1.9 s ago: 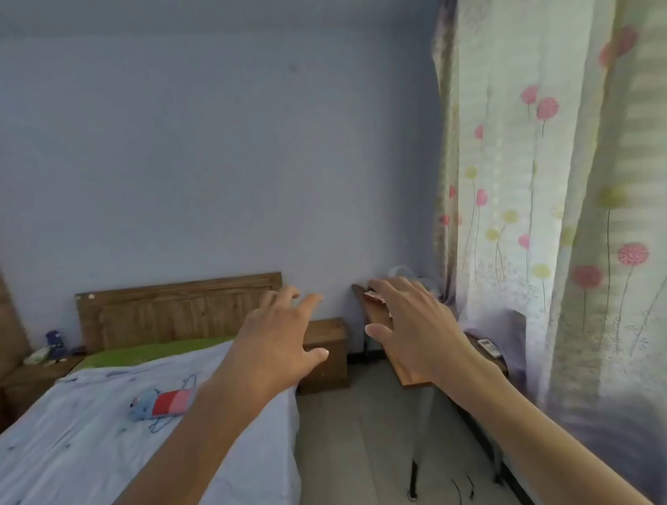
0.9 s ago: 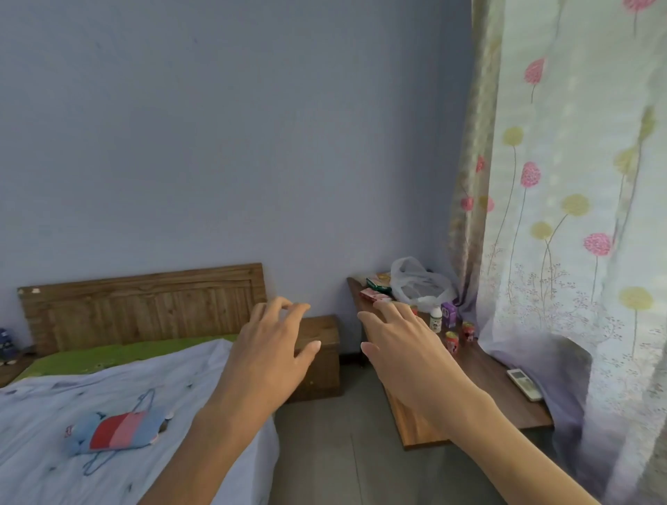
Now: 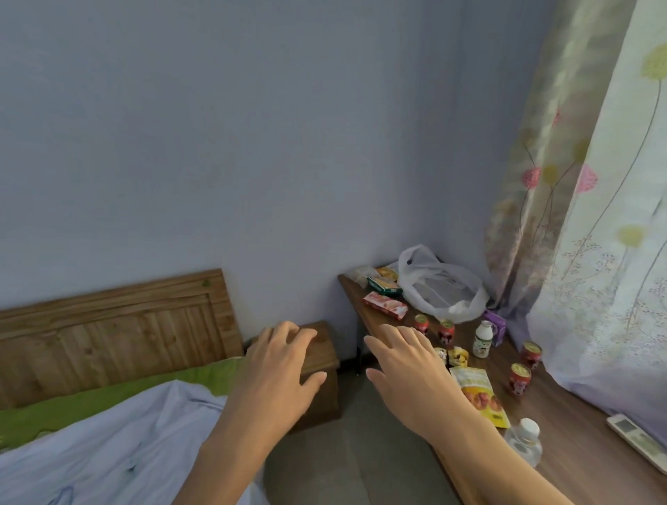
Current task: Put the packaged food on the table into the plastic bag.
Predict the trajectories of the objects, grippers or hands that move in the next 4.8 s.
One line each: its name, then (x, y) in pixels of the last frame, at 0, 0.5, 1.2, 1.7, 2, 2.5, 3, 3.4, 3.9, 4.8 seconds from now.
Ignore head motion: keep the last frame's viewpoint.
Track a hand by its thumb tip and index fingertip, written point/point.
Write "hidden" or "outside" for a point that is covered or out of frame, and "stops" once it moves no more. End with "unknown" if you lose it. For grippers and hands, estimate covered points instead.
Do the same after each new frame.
orange and white snack pouch: (389, 273) (389, 273) (389, 273) (389, 273) (389, 273) (394, 270) (395, 276) (394, 270) (370, 252) (388, 232)
green biscuit packet: (384, 284) (384, 284) (384, 284) (384, 284) (384, 284) (384, 283) (384, 283) (381, 279) (369, 265) (393, 253)
left hand: (328, 363)/(317, 320) (336, 281)/(334, 258) (328, 248)/(334, 238) (339, 253)/(346, 245) (354, 251)/(360, 246) (381, 269)/(388, 267) (387, 274)/(395, 271) (386, 269)/(395, 265) (364, 253)/(371, 245) (381, 236)/(388, 225)
right hand: (365, 364)/(364, 328) (361, 295)/(365, 283) (347, 263)/(354, 256) (358, 274)/(368, 270) (372, 278)/(382, 275) (382, 290)/(394, 290) (382, 291)/(392, 287) (380, 286)/(389, 285) (371, 271)/(381, 269) (394, 262)/(407, 260)

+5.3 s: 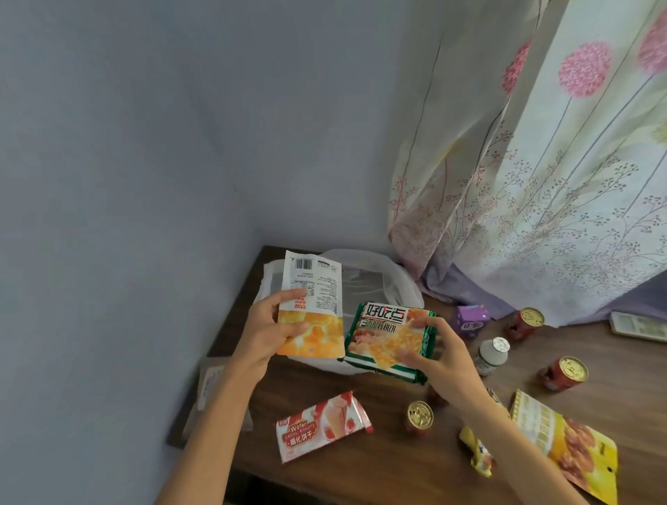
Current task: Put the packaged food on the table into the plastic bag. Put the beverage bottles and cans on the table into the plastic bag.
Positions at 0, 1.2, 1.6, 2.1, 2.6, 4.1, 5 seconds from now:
orange and white snack pouch: (312, 305) (317, 326) stops
green biscuit packet: (390, 340) (362, 328) stops
purple drink carton: (470, 321) (470, 321) (470, 321) (470, 321) (470, 321) (471, 316) (427, 367)
small white drink bottle: (490, 355) (490, 355) (490, 355) (490, 355) (490, 355) (489, 339) (541, 376)
left hand: (310, 326)/(307, 292) (313, 337)/(315, 322) (308, 334)/(310, 332) (408, 349)/(414, 316) (528, 422)/(526, 371) (465, 327)/(477, 307) (436, 371)/(419, 337)
right hand: (398, 354)/(411, 327) (378, 341)/(378, 315) (384, 340)/(382, 334) (475, 379)/(475, 367) (614, 475)/(610, 428) (479, 350)/(496, 324) (519, 381)/(595, 355)

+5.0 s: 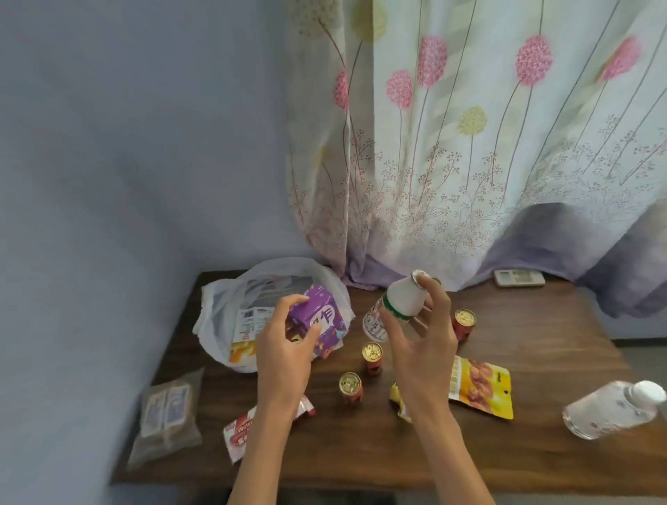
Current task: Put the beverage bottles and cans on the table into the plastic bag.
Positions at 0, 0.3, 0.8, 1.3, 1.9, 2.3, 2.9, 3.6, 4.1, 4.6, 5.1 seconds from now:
purple drink carton: (318, 320) (248, 361) (194, 324) (238, 273) (250, 280) (248, 283) stops
small white drink bottle: (396, 305) (366, 333) (281, 299) (266, 275) (263, 265) (266, 271) stops
left hand: (325, 321)/(308, 297) (257, 367)/(232, 337) (203, 332)/(179, 312) (241, 279)/(235, 263) (250, 290)/(246, 275) (251, 293)/(245, 277) (246, 299)/(239, 270) (348, 316)/(345, 277) (484, 375)/(479, 325) (465, 332)/(462, 293) (439, 309)/(439, 284)
right hand: (381, 311)/(419, 277) (349, 338)/(392, 299) (273, 300)/(299, 265) (262, 277)/(267, 252) (260, 274)/(258, 254) (262, 282)/(263, 263) (271, 290)/(269, 259) (373, 316)/(378, 289) (544, 403)/(556, 368) (525, 362)/(536, 334) (482, 338)/(485, 318)

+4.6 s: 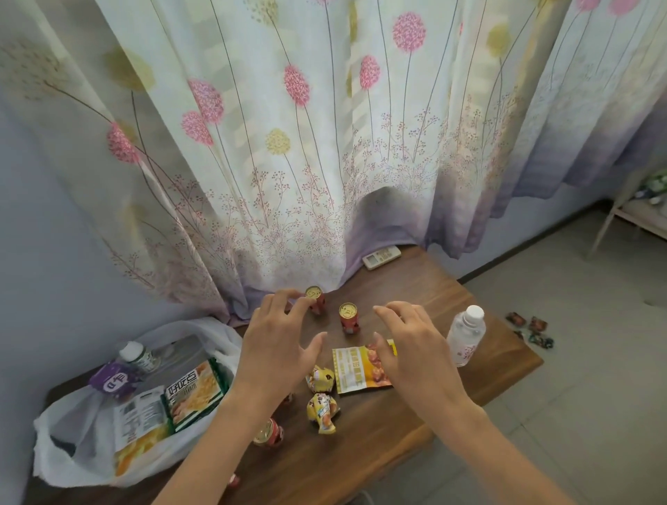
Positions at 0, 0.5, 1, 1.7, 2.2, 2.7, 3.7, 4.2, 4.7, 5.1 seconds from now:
small red can with gold lid: (315, 300) (315, 300) (315, 300) (315, 296) (224, 325) (75, 413) (163, 338) (170, 343) stops
small red can with gold lid: (349, 318) (349, 318) (349, 318) (350, 313) (297, 324) (177, 380) (184, 332) (185, 334) stops
left hand: (326, 333)/(312, 299) (316, 316)/(309, 293) (319, 311)/(315, 292) (324, 300)/(316, 289) (239, 330)/(228, 314) (100, 412)/(78, 396) (176, 341)/(163, 329) (183, 345)/(170, 331) (172, 367)/(162, 338) (154, 384)/(132, 349)
right hand: (376, 338)/(376, 310) (357, 326)/(355, 307) (350, 335)/(348, 311) (345, 324)/(347, 303) (283, 341)/(294, 311) (162, 409)/(165, 365) (183, 344)/(179, 325) (185, 339)/(182, 325) (187, 355)/(181, 337) (161, 361)/(153, 341)

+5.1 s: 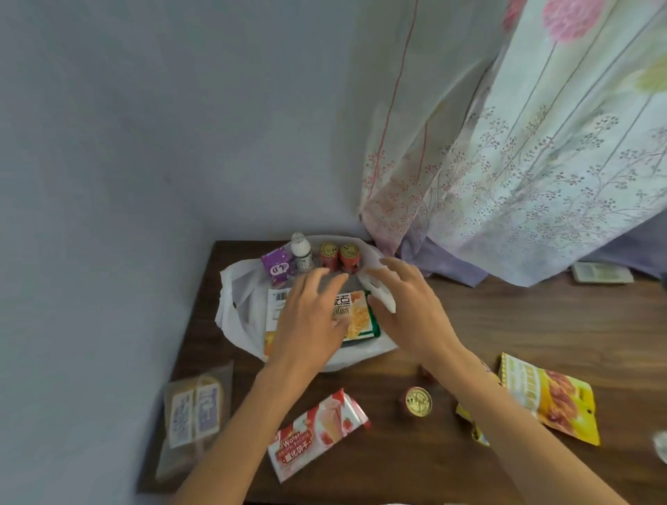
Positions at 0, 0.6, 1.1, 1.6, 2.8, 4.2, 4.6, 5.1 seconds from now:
small red can with gold lid: (417, 402) (417, 402) (417, 402) (418, 399) (292, 261) (296, 273) stops
small red can with gold lid: (442, 366) (442, 366) (442, 366) (430, 361) (338, 256) (316, 271) stops
left hand: (353, 312)/(344, 266) (456, 446)/(440, 392) (447, 446)/(430, 400) (430, 414)/(416, 379) (308, 275)/(288, 249) (309, 292)/(294, 259) (333, 305)/(328, 266) (625, 416)/(626, 358)
right hand: (373, 297)/(368, 269) (507, 445)/(501, 412) (485, 423)/(474, 392) (436, 380)/(428, 345) (327, 273)/(344, 245) (321, 299)/(317, 262) (350, 296)/(349, 284) (664, 414)/outside

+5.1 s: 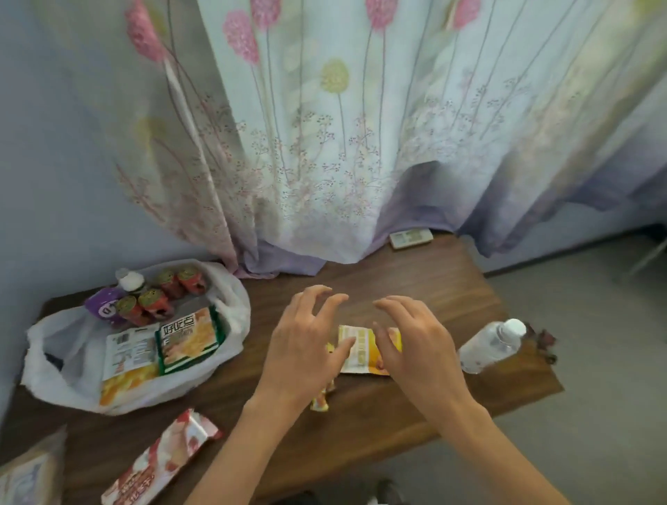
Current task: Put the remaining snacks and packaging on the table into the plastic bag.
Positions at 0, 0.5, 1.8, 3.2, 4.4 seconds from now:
yellow snack pouch: (366, 350) (366, 350) (376, 323) (110, 361) (95, 359)
clear water bottle: (490, 347) (490, 347) (446, 336) (166, 279) (155, 286)
left hand: (357, 339)/(347, 293) (403, 372)/(402, 337) (382, 329)/(373, 305) (112, 361)/(93, 360) (234, 372)/(216, 337)
right hand: (377, 327)/(376, 303) (493, 362)/(516, 324) (439, 335)/(465, 293) (149, 280)/(144, 245) (273, 341)/(266, 314)

